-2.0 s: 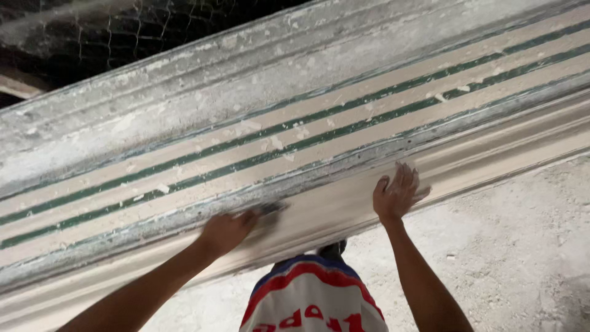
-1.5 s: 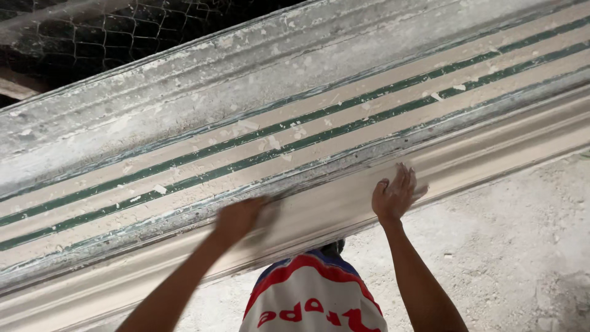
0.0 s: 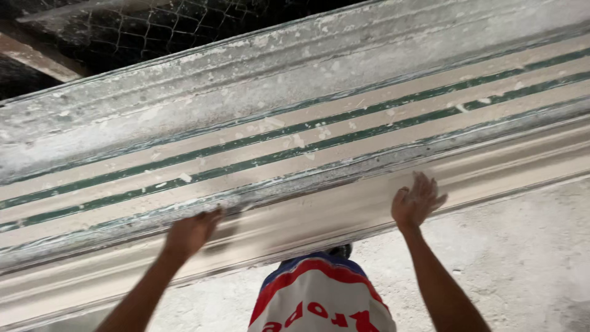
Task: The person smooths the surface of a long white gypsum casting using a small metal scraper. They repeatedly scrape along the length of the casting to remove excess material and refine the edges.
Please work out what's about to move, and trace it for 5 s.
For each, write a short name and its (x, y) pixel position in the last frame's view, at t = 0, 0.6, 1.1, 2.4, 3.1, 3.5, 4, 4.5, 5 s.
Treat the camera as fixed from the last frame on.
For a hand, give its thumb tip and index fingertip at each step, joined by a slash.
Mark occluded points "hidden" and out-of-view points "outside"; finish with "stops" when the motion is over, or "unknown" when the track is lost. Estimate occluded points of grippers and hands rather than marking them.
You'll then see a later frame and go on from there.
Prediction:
small metal scraper: (229, 211) (256, 202) (368, 174) (310, 190) (329, 191) (453, 163) (368, 178) (356, 183) (451, 164)
left hand: (229, 218)/(235, 204) (244, 210)/(250, 198) (354, 193)/(354, 179) (295, 210)/(303, 192) (309, 205)/(332, 194) (432, 174)/(439, 167) (355, 190)/(357, 180) (345, 198)/(352, 182) (438, 176)/(443, 165)
right hand: (409, 189)/(419, 173) (410, 192)/(421, 173) (408, 193)/(421, 176) (399, 193)/(417, 181) (455, 175)/(471, 159) (455, 180)/(469, 162) (458, 180)/(471, 164) (462, 183)/(475, 165) (464, 184)/(477, 166)

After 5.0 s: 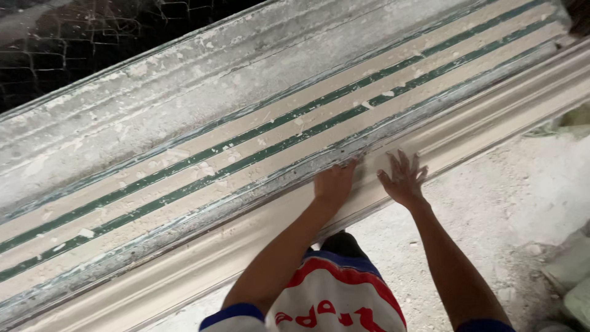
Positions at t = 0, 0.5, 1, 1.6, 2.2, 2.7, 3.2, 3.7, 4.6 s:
small metal scraper: (356, 160) (265, 196) (403, 138) (409, 145) (355, 172) (337, 180) (339, 174) (394, 140) (371, 157)
left hand: (345, 175)/(350, 161) (252, 214)/(251, 199) (392, 152)/(391, 138) (387, 163)/(384, 155) (339, 185)/(341, 178) (328, 189)/(331, 180) (333, 183)/(333, 177) (377, 157)/(375, 154) (359, 174)/(357, 166)
right hand: (377, 173)/(388, 153) (377, 171)/(387, 152) (404, 170)/(411, 147) (429, 151)/(439, 130) (428, 154)/(437, 134) (426, 159)/(436, 136) (425, 157)/(437, 134) (423, 158)/(437, 135) (422, 162)/(436, 138)

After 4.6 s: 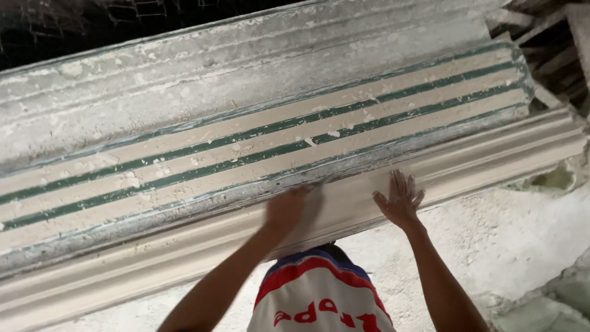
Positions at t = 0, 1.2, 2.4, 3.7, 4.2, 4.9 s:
small metal scraper: (318, 184) (346, 182) (378, 176) (446, 151) (434, 152) (399, 162)
left hand: (303, 198)/(304, 190) (338, 194)/(332, 181) (361, 189)/(368, 175) (435, 166)/(431, 159) (431, 164)/(429, 153) (382, 175)/(383, 164)
right hand: (373, 195)/(392, 173) (451, 173)/(468, 153) (452, 175)/(469, 155) (461, 172)/(473, 152) (498, 150)/(507, 132) (496, 153)/(505, 136)

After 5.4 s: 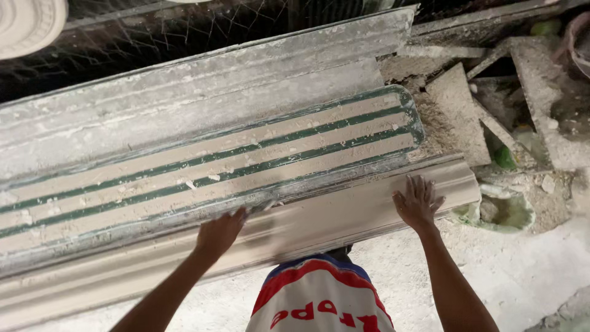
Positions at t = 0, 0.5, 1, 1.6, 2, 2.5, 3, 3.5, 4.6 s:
small metal scraper: (258, 207) (351, 188) (341, 196) (321, 201) (328, 198) (362, 194) (388, 185) (371, 191) (346, 185)
left hand: (241, 217)/(248, 205) (335, 200)/(341, 188) (320, 210)/(324, 201) (309, 216)/(307, 206) (315, 209)/(320, 197) (346, 203)/(345, 197) (372, 194)/(370, 191) (343, 205)/(351, 197) (341, 202)/(345, 191)
right hand: (394, 194)/(408, 177) (391, 198)/(406, 182) (391, 195)/(404, 179) (455, 172)/(458, 165) (453, 173)/(454, 175) (458, 176)/(458, 177) stops

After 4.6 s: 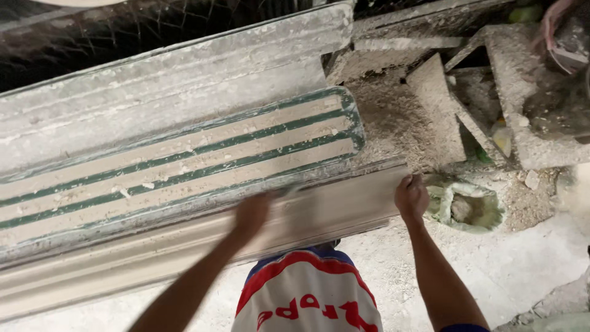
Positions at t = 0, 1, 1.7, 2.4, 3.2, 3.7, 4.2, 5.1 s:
small metal scraper: (283, 192) (348, 174) (309, 185) (349, 174) (368, 163) (372, 169) (380, 176) (395, 169)
left hand: (277, 209)/(283, 198) (333, 186)/(337, 178) (299, 192)/(305, 181) (334, 183)/(336, 175) (349, 168)/(359, 161) (356, 177)/(362, 170) (368, 180)/(364, 177) (376, 174)/(369, 179)

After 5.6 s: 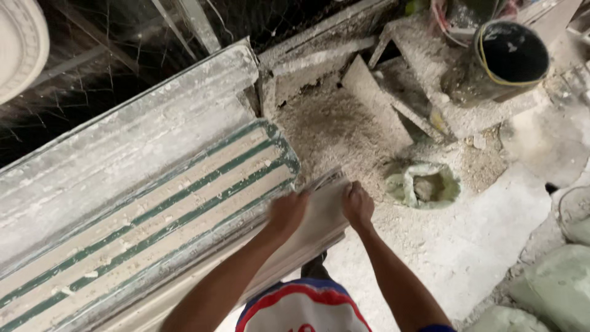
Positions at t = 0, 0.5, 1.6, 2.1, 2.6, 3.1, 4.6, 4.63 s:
small metal scraper: (310, 188) (336, 164) (321, 186) (327, 185) (348, 171) (307, 195) outside outside
left hand: (321, 182)/(319, 180) (321, 182)/(320, 175) (301, 204)/(307, 191) (320, 193)/(321, 186) (327, 197)/(328, 184) (305, 208)/(305, 197) outside outside
right hand: (350, 182)/(353, 186) (349, 182)/(352, 185) (351, 181)/(356, 181) (350, 180)/(353, 185) (348, 180)/(352, 184) (350, 181)/(353, 185) (287, 212)/(289, 195) (276, 220)/(278, 204)

